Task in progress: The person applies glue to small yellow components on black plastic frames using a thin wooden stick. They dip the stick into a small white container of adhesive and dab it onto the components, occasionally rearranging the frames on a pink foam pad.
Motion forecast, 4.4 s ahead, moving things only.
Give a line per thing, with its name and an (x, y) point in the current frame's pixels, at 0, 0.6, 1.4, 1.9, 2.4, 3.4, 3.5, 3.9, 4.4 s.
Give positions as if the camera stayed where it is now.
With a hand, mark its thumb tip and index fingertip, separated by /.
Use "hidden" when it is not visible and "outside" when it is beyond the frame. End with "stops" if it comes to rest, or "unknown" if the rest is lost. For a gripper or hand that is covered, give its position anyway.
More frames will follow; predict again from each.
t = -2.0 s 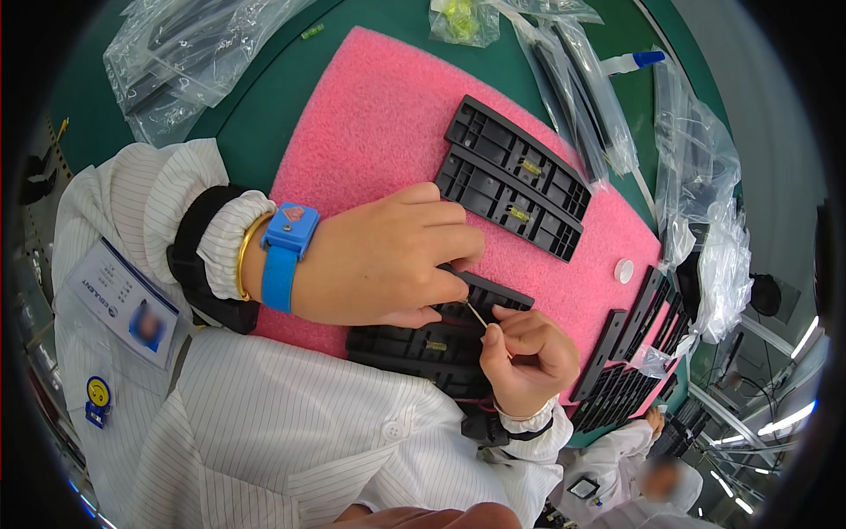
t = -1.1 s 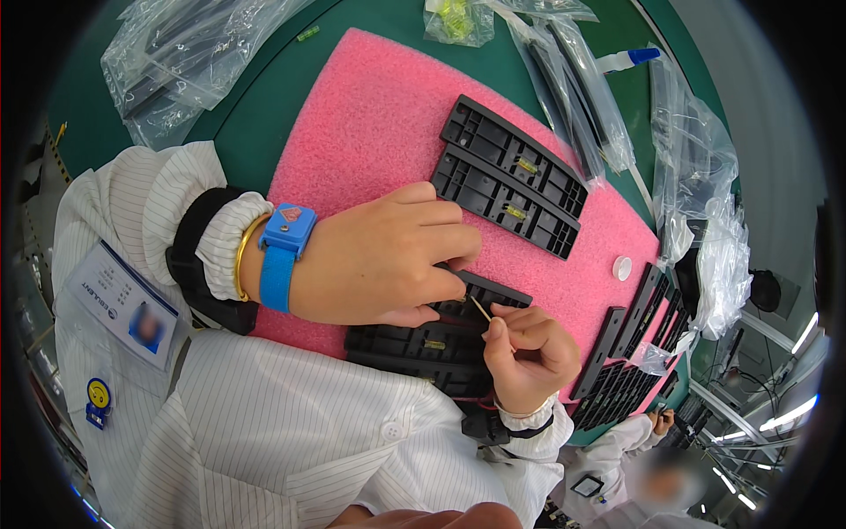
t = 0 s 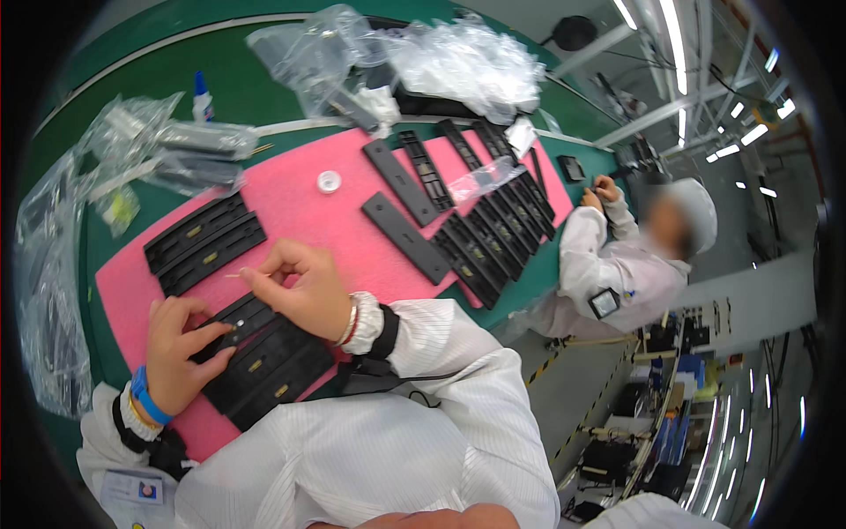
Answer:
thin wooden stick: (237, 275) (235, 265) (240, 266) (254, 260) (271, 258) (341, 180) (342, 180) (354, 169) (372, 154)
black plastic frame: (213, 255) (213, 255) (213, 255) (213, 255) (217, 257) (219, 290) stops
left hand: (223, 356)/(221, 329) (221, 346)/(220, 323) (228, 349)/(225, 324) (220, 335)/(216, 307) (214, 288)/(206, 258) (219, 318)/(211, 281) (219, 319)/(211, 282) (218, 319)/(209, 286) (224, 319)/(216, 288)
right hand: (245, 277)/(262, 280) (244, 263)/(261, 267) (251, 262)/(265, 269) (267, 259)/(282, 263) (282, 259)/(298, 260) (347, 171)/(359, 185) (347, 171)/(359, 185) unknown

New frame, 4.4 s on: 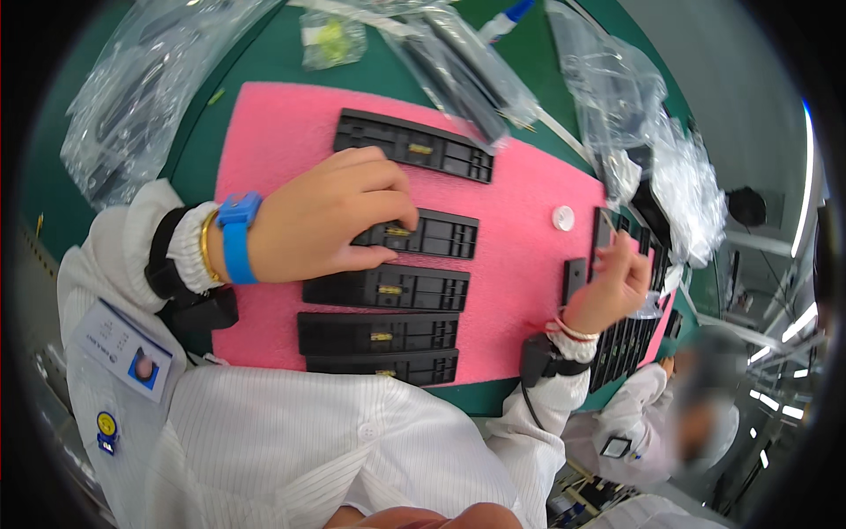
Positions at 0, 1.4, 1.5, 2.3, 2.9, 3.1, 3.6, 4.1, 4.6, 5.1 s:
thin wooden stick: (611, 227) (434, 244) (434, 244) (435, 243) (433, 247) (432, 244) (441, 248) (482, 231) (474, 232) (474, 232)
right hand: (620, 233)/(610, 256) (444, 255)/(464, 267) (444, 255)/(465, 267) (443, 256)/(466, 267) (442, 258)/(465, 269) (442, 255)/(464, 268) (452, 254)/(475, 271) (503, 236)/(517, 259) (493, 238)/(511, 262) (491, 237)/(510, 261)

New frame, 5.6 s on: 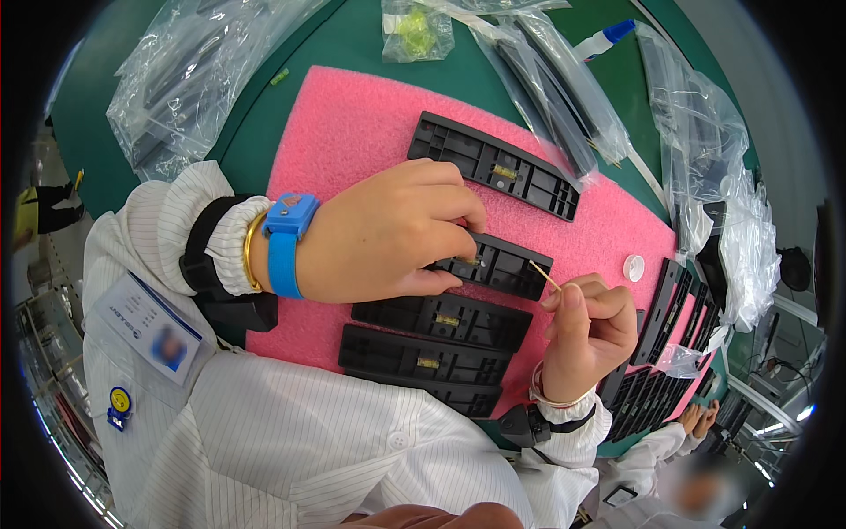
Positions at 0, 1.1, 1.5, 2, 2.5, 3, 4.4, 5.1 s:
thin wooden stick: (546, 275) (544, 276) (545, 275) (560, 267) (666, 276) (638, 268) (540, 235) (522, 239)
black plastic frame: (500, 165) (500, 165) (500, 165) (500, 165) (500, 165) (503, 168) (492, 223) (491, 223)
left hand: (438, 281)/(462, 258) (436, 281)/(466, 257) (445, 273)/(523, 215) (447, 267)/(522, 203) (441, 199)/(517, 141) (446, 185)/(518, 117) (453, 242)/(487, 217) (455, 248)/(488, 223)
right hand: (560, 285)/(577, 312) (558, 286)/(573, 312) (556, 287)/(575, 312) (572, 275)/(585, 304) (679, 283)/(668, 308) (651, 268)/(647, 290) (555, 241)/(570, 262) (533, 246)/(554, 269)

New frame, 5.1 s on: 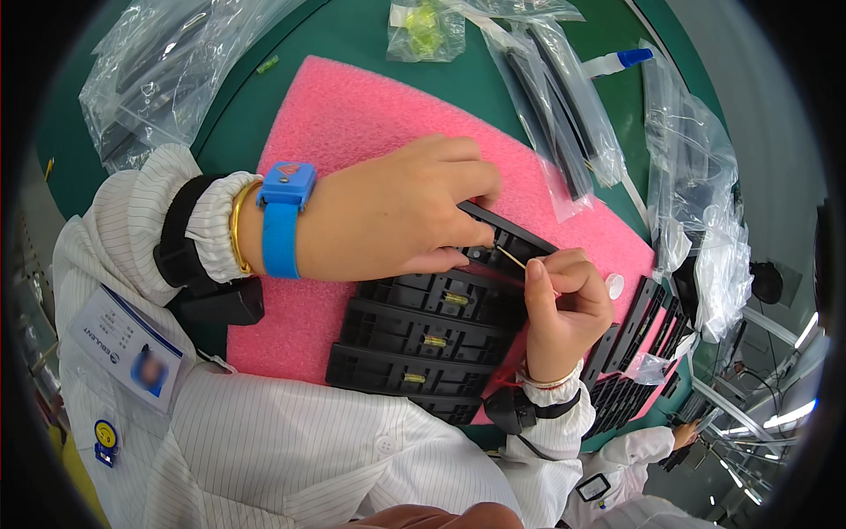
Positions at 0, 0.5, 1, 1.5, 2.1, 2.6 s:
thin wooden stick: (512, 257) (512, 256) (511, 257) (523, 258) (537, 260) (513, 265)

